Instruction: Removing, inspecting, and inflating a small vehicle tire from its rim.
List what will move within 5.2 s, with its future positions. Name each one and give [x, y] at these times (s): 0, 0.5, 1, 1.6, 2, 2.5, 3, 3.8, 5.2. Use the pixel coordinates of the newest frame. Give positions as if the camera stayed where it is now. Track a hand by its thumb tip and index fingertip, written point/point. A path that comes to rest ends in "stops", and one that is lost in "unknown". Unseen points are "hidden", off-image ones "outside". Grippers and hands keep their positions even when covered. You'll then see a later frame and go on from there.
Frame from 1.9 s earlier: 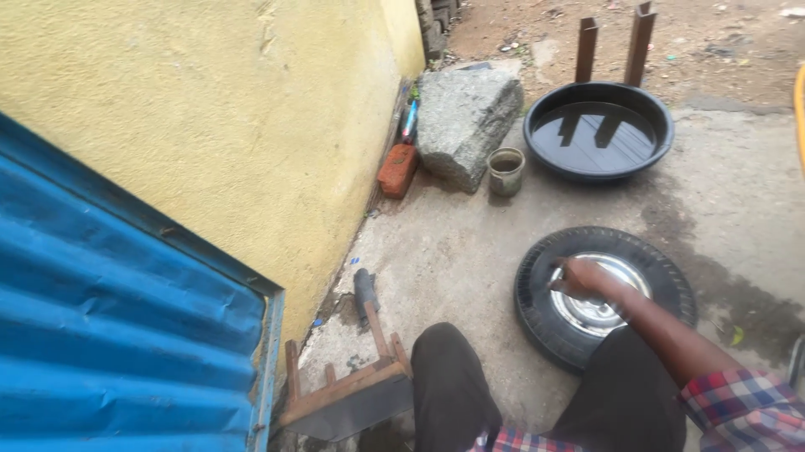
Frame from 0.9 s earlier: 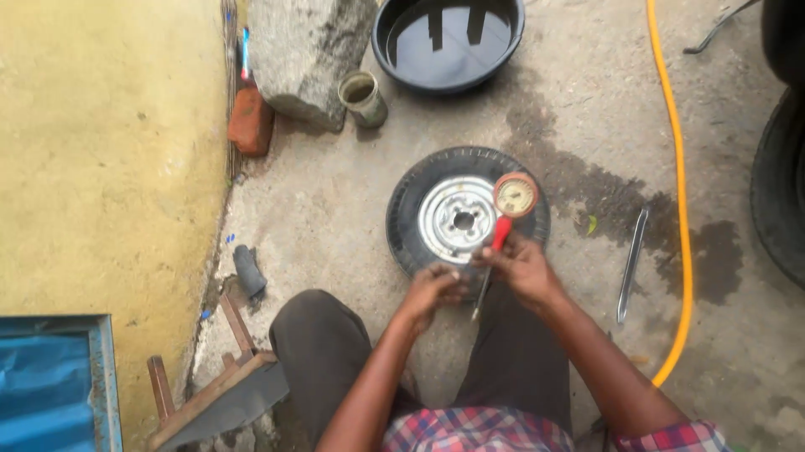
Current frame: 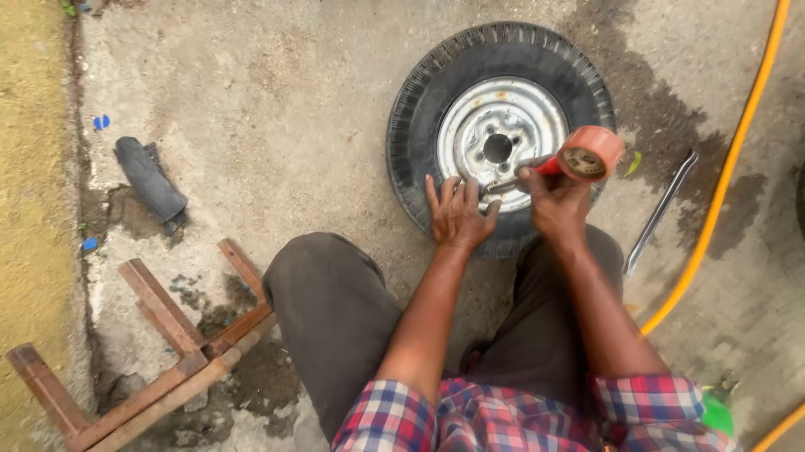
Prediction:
red tire pressure gauge: [566, 161] [555, 161] [565, 155] [560, 142] [573, 140] [555, 147] [570, 151] [565, 150] [561, 144]
left hand: [497, 203]/[474, 186] [498, 195]/[489, 177] [488, 202]/[492, 185] [475, 191]/[489, 179] [481, 191]/[495, 174] [494, 193]/[493, 183] [480, 179]/[479, 185] [494, 192]/[496, 187] [487, 181]/[505, 177]
right hand: [525, 171]/[534, 163] [517, 170]/[522, 163] [526, 173]/[549, 157] [512, 157]/[531, 146] [526, 158]/[562, 135] [513, 161]/[523, 156] [517, 168]/[527, 169] [521, 162]/[528, 158] [514, 157]/[529, 149]

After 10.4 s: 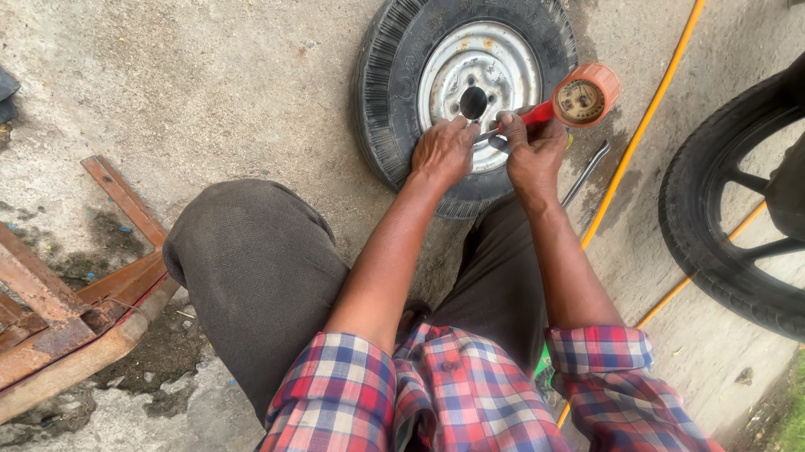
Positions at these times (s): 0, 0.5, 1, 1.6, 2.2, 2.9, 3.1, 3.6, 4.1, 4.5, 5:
red tire pressure gauge: [557, 108] [556, 108] [556, 105] [560, 104] [559, 106] [558, 105] [558, 106] [558, 106] [558, 107] [558, 96] [620, 267]
right hand: [508, 112]/[513, 112] [504, 112]/[509, 114] [507, 111]/[510, 112] [510, 108]/[519, 109] [512, 111]/[519, 111] [510, 110]/[514, 110] [508, 109]/[514, 110] [508, 110]/[513, 110] [508, 110]/[517, 110] [512, 106]/[521, 106] [596, 273]/[609, 271]

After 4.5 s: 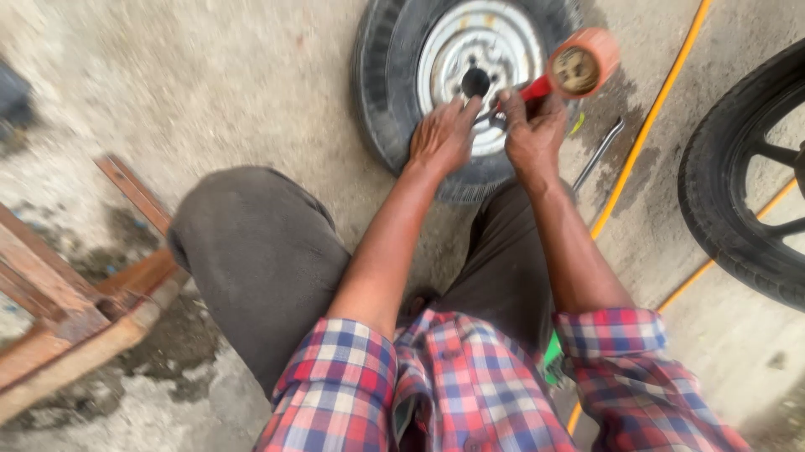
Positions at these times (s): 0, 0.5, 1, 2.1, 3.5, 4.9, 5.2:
small black tire on silver rim: [470, 75] [493, 77] [504, 81] [505, 82] [625, 259] [640, 113] [631, 102]
red tire pressure gauge: [553, 79] [637, 253] [525, 309] hidden [576, 321] stops
left hand: [466, 131]/[475, 113] [454, 135]/[460, 129] [460, 127]/[460, 122] [408, 120]/[335, 106] [602, 277]/[541, 165] [581, 169]/[555, 60] [580, 144]/[534, 50]
right hand: [507, 92]/[516, 92] [606, 259]/[619, 257] [507, 308]/[513, 319] [593, 54]/[590, 40] [620, 324]/[585, 241] [569, 220]/[564, 166] [563, 217]/[561, 156]

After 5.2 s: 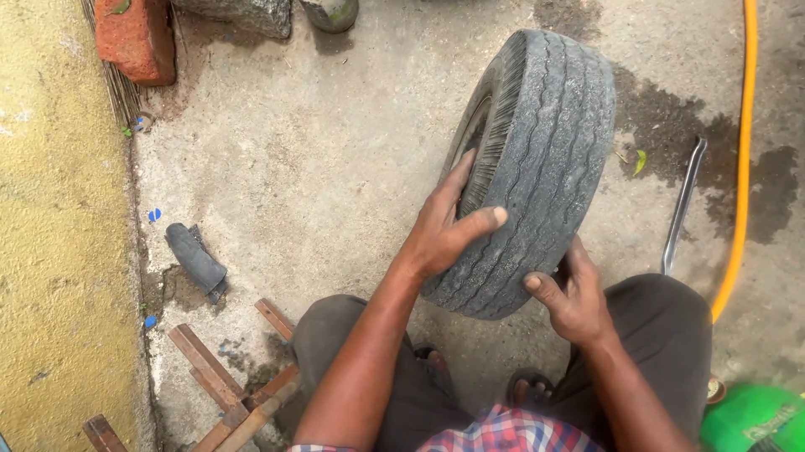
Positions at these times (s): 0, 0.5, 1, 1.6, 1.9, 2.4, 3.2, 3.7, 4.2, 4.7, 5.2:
small black tire on silver rim: [522, 176] [514, 171] [512, 166] [509, 162] [495, 158] [484, 142] [485, 126] [471, 132] [465, 120] [478, 110] [473, 109]
left hand: [500, 219]/[467, 153] [447, 151]/[456, 195] [460, 168]/[454, 143] [537, 206]/[445, 126] [499, 187]/[441, 96] [465, 133]/[453, 46] [332, 100]/[365, 126] [383, 102]/[356, 116] [391, 116]/[358, 124] [401, 105]/[368, 117] [393, 102]/[361, 117]
right hand: [530, 280]/[542, 219] [517, 273]/[538, 211] [516, 262]/[537, 197] [515, 234]/[525, 185] [531, 235]/[560, 181] [645, 74]/[611, 71] [625, 75]/[585, 86] [586, 82]/[585, 109] outside unknown

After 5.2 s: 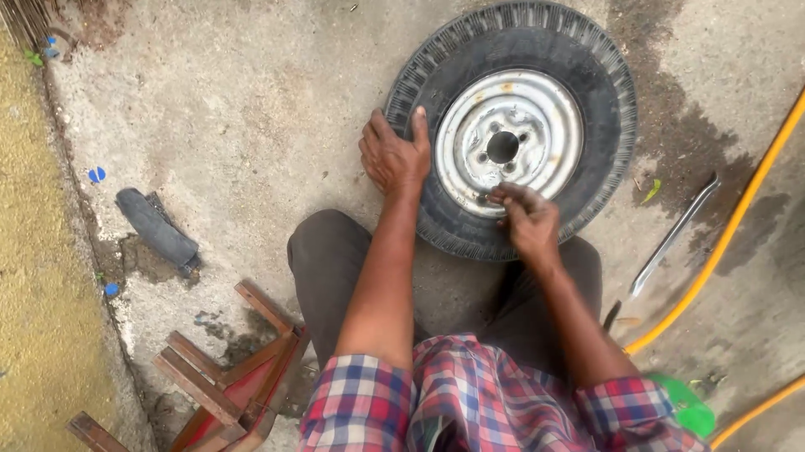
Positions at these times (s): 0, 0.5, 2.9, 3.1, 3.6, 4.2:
small black tire on silver rim: [508, 133] [504, 134] [501, 190] stops
left hand: [421, 112]/[376, 112] [420, 112]/[377, 113] outside outside outside [489, 308]/[466, 266]
right hand: [510, 198]/[502, 185] [505, 206]/[495, 196] [373, 314]/[376, 318] [335, 369]/[323, 362] [381, 282]/[372, 270] [498, 196]/[484, 199]

